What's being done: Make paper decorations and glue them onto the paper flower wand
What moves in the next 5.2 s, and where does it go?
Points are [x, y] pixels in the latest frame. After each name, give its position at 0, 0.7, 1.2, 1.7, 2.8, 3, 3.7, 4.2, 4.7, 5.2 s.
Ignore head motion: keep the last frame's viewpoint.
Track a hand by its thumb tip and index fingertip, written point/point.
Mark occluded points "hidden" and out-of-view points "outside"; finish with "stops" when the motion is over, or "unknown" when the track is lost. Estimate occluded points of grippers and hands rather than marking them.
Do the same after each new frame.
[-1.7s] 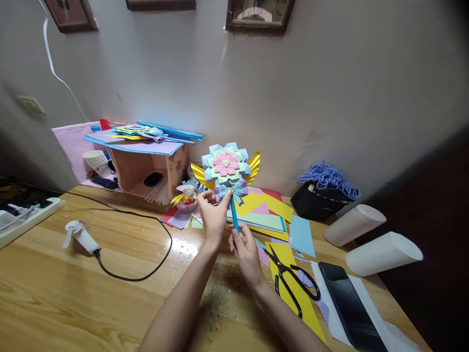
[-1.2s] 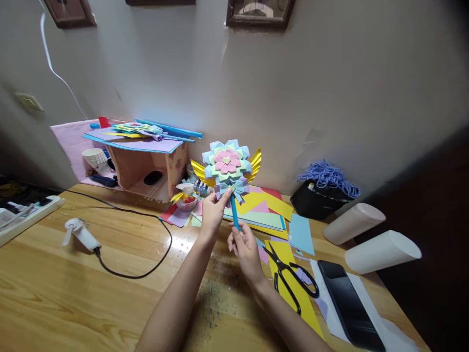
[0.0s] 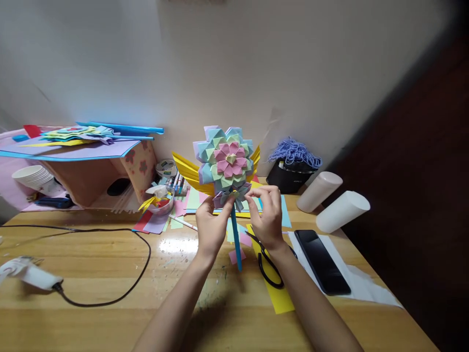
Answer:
paper flower wand with yellow wings and blue stick: [230, 165] [204, 168] [210, 199] stops
blue and purple paper bow: [234, 197] [206, 193] [214, 216] hidden hidden hidden hidden hidden [216, 226] [216, 226]
left hand: [233, 197]/[229, 192] [208, 193]/[205, 200] [212, 207]/[207, 215] [247, 221]/[257, 214] [240, 206]/[242, 211] [241, 206]/[244, 210] [244, 208]/[247, 206] [247, 219]/[252, 218] [242, 234]/[243, 241] [239, 230]/[238, 235]
right hand: [250, 196]/[247, 196] [262, 188]/[267, 184] [259, 205]/[258, 209] [254, 212]/[254, 219] [248, 214]/[249, 214] [246, 210]/[249, 205] [254, 207]/[253, 208] [252, 214]/[256, 214] [256, 234]/[251, 232] [254, 233]/[253, 232]

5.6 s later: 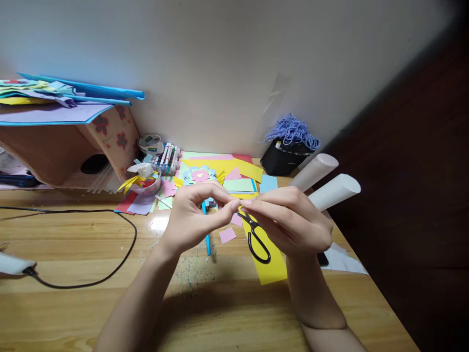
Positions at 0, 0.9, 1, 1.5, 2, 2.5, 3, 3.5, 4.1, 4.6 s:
left hand: [240, 203]/[236, 212] [242, 200]/[241, 202] [243, 201]/[242, 202] [239, 198]/[239, 199] [240, 198]/[241, 188] [240, 212]/[252, 212] [237, 211]/[245, 212] [211, 179]/[210, 184] [243, 201]/[237, 203] [236, 195]/[222, 182]
right hand: [250, 209]/[246, 206] [250, 204]/[248, 204] [248, 204]/[246, 204] [244, 199]/[245, 199] [250, 191]/[250, 195] [244, 209]/[244, 211] [247, 207]/[243, 214] [294, 168]/[247, 182] [305, 171]/[247, 183] [274, 225]/[227, 199]

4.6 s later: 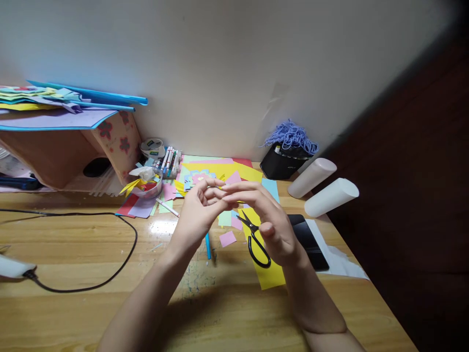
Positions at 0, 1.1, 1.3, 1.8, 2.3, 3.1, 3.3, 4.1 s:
paper flower wand with yellow wings and blue stick: [198, 178] [198, 178] [198, 178] [197, 186] [201, 180] outside outside hidden
blue and purple paper bow: [208, 202] [208, 202] [208, 202] [183, 196] [167, 230] [168, 234] stops
left hand: [237, 199]/[223, 186] [129, 172]/[131, 167] [180, 188]/[179, 195] [171, 201]/[172, 206] [157, 236]/[153, 241] [38, 278]/[67, 284] [27, 288]/[52, 290] unknown
right hand: [273, 227]/[228, 202] [217, 215]/[225, 224] [213, 206]/[219, 211] [196, 218]/[200, 230] [188, 231]/[192, 234] [10, 271]/[37, 258] outside [23, 276]/[41, 244]

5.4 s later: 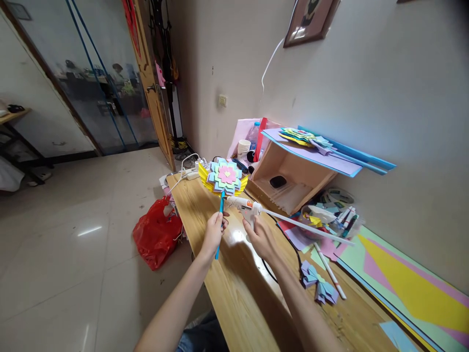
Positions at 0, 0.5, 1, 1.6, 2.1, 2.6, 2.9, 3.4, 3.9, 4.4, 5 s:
paper flower wand with yellow wings and blue stick: [226, 178] [226, 180] [199, 158] [352, 141] [383, 179] [348, 193] [335, 198] [330, 198] [368, 231] [390, 250] [385, 248]
blue and purple paper bow: [319, 284] [319, 284] [319, 284] [319, 284] [319, 284] [319, 284] [315, 274] [320, 282] [377, 326] [371, 287] [367, 281]
white hot glue gun: [248, 206] [249, 208] [235, 197] [242, 195] stops
left hand: [225, 210]/[228, 217] [225, 211]/[228, 218] [215, 209]/[219, 218] [354, 247]/[349, 264] [392, 266]/[396, 282] unknown
right hand: [244, 220]/[243, 223] [246, 222]/[247, 227] [235, 202]/[232, 203] [318, 308]/[314, 318] unknown

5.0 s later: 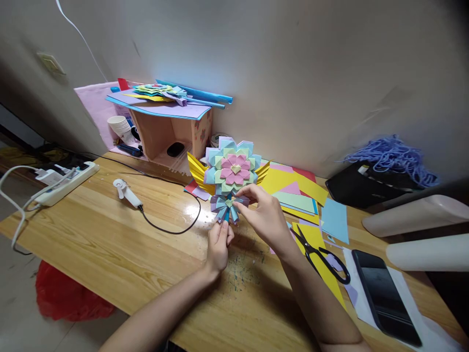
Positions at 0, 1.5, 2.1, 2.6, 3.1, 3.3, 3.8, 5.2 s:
paper flower wand with yellow wings and blue stick: [234, 173] [226, 168] [226, 169] [231, 166] [221, 172] [224, 172] [223, 175] [240, 166]
blue and purple paper bow: [228, 205] [222, 200] [221, 200] [227, 196] [220, 202] [218, 204] [218, 205] [229, 195]
left hand: [227, 222]/[228, 241] [222, 219]/[224, 238] [222, 217]/[225, 235] [209, 207]/[211, 201] [208, 203]/[207, 201] [206, 202]/[206, 201] [203, 201]/[204, 200] [233, 218]/[230, 232]
right hand: [237, 203]/[236, 198] [223, 199]/[226, 210] [224, 198]/[227, 210] [227, 196]/[226, 202] [218, 202]/[217, 203] [217, 204]/[217, 204] [219, 204]/[219, 203] [232, 195]/[236, 203]

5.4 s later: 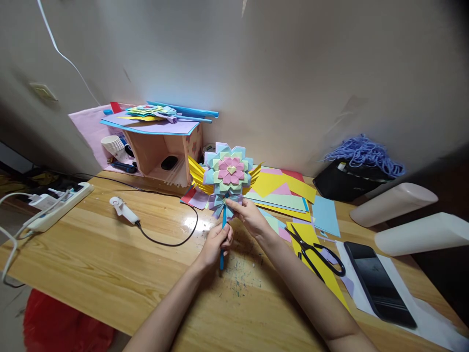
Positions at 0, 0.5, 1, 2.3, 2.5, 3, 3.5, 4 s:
paper flower wand with yellow wings and blue stick: [231, 174] [233, 176] [225, 170] [230, 173] [230, 173] [228, 173] [224, 175] [194, 165]
blue and purple paper bow: [224, 202] [225, 203] [220, 200] [224, 204] [224, 204] [223, 203] [221, 204] [200, 196]
left hand: [229, 223]/[229, 238] [230, 226]/[228, 240] [226, 220]/[227, 227] [229, 223]/[231, 230] [230, 224]/[232, 231] [230, 223]/[232, 232] [228, 223]/[230, 232] [211, 215]/[214, 227]
right hand: [226, 201]/[227, 204] [228, 203]/[228, 205] [223, 207]/[223, 203] [226, 202]/[230, 207] [226, 203]/[231, 208] [225, 201]/[225, 202] [223, 201]/[222, 202] [222, 234]/[216, 228]

